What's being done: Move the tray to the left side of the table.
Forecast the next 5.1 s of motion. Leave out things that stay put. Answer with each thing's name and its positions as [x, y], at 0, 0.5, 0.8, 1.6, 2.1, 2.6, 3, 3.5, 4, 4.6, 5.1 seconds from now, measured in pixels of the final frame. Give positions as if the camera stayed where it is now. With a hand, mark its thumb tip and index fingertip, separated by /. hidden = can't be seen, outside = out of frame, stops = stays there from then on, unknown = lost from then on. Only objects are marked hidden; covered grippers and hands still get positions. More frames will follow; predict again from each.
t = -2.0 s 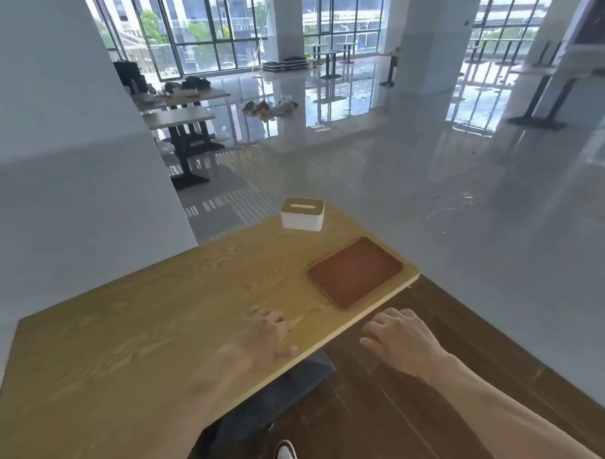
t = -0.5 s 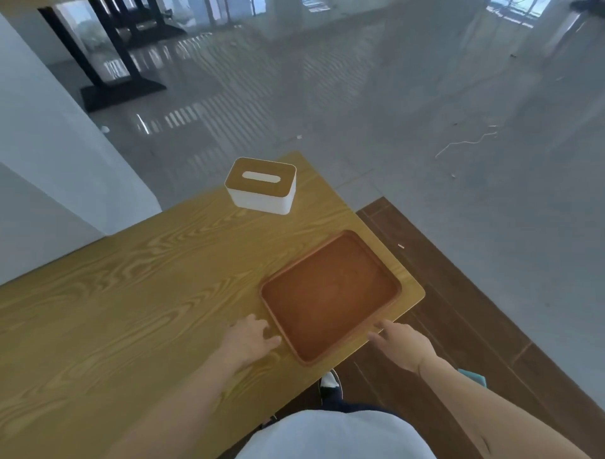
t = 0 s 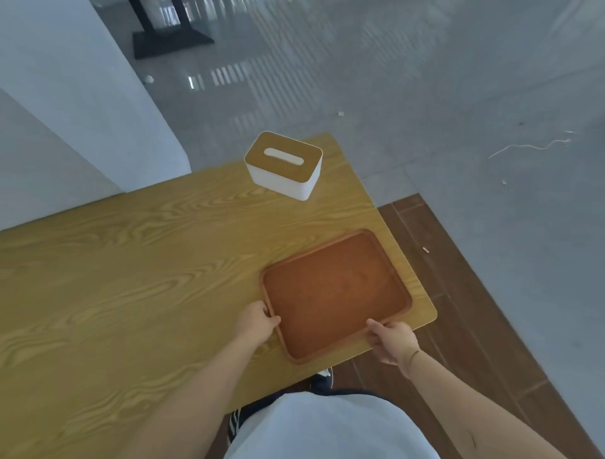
brown wooden tray: [335, 294] [327, 284] [292, 275] [136, 347] [6, 444] [14, 361] [55, 302] [75, 269] stops
left hand: [277, 316]/[267, 316] [260, 308]/[258, 299] [233, 312]/[218, 305] [67, 440]/[37, 437] outside outside outside [11, 301]/[1, 293] [22, 293]/[17, 283] [19, 301]/[7, 287] [26, 325]/[2, 295]
right hand: [369, 323]/[372, 340] [354, 319]/[356, 318] [327, 305]/[329, 304] [196, 367]/[206, 355] outside/[100, 435] [70, 383]/[89, 371] [89, 328]/[101, 326] [87, 297]/[100, 300] [89, 293]/[96, 301] [112, 290]/[137, 296] [120, 291]/[145, 254]

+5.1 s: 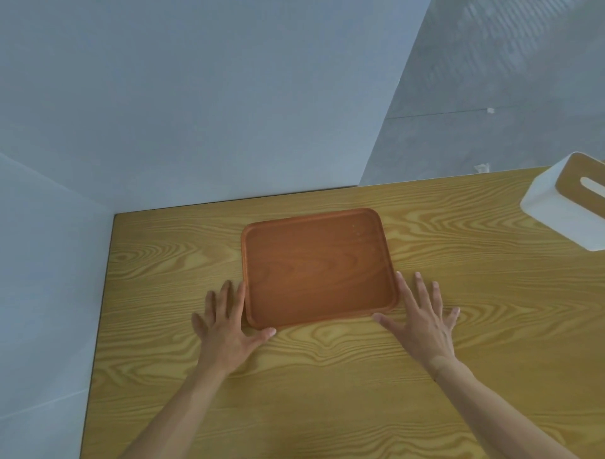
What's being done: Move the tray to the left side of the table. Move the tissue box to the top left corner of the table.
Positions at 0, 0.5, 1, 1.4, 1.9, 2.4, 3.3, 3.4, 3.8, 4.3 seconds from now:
brown wooden tray: [319, 268] [313, 255] [307, 239] [308, 239] [305, 234] stops
left hand: [275, 329]/[239, 281] [269, 313]/[236, 268] [262, 294]/[230, 250] [262, 294]/[231, 250] [249, 275]/[232, 245] [319, 309]/[311, 279] outside outside outside/[591, 334] [570, 266]/[551, 234]
right hand: [374, 314]/[399, 274] [369, 298]/[391, 261] [359, 280]/[381, 246] [358, 281]/[380, 245] [366, 273]/[383, 243] [426, 320]/[427, 301] outside outside outside outside

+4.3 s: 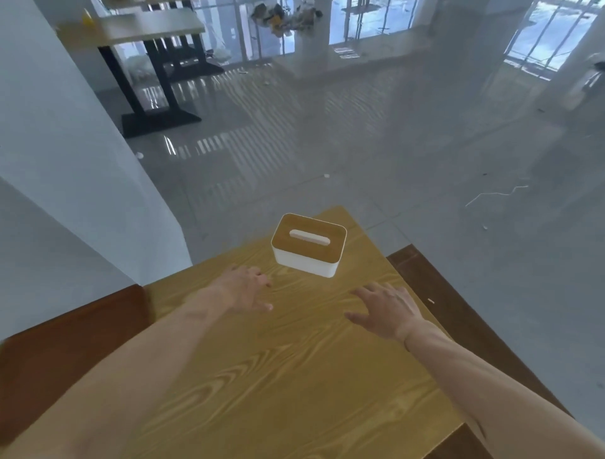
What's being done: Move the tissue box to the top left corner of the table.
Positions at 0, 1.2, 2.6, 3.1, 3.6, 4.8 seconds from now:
white tissue box with wooden lid: [309, 244] [307, 252] outside outside outside outside
left hand: [272, 306]/[269, 282] [296, 271]/[306, 222] outside outside outside outside
right hand: [344, 310]/[350, 288] [320, 274]/[317, 221] outside outside outside outside

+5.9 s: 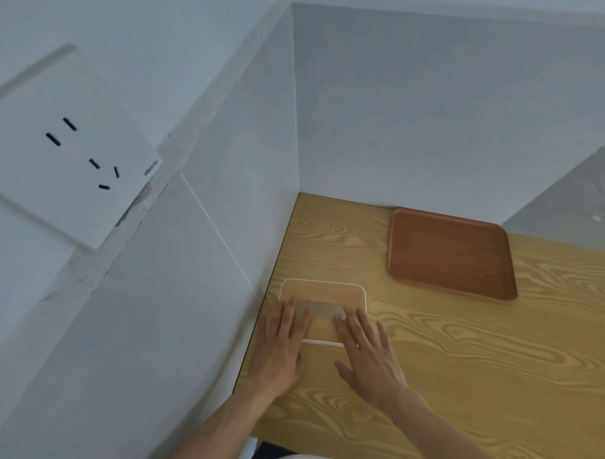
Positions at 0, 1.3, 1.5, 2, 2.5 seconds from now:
white tissue box with wooden lid: [321, 312] [323, 238] [323, 227] [324, 206] [327, 197]
left hand: [299, 356]/[307, 309] [312, 284]/[309, 249] [313, 273]/[309, 238] [316, 248]/[312, 215] [314, 240]/[313, 205]
right hand: [338, 368]/[341, 319] [337, 286]/[333, 250] [335, 273]/[332, 238] [339, 246]/[333, 214] [340, 237]/[335, 205]

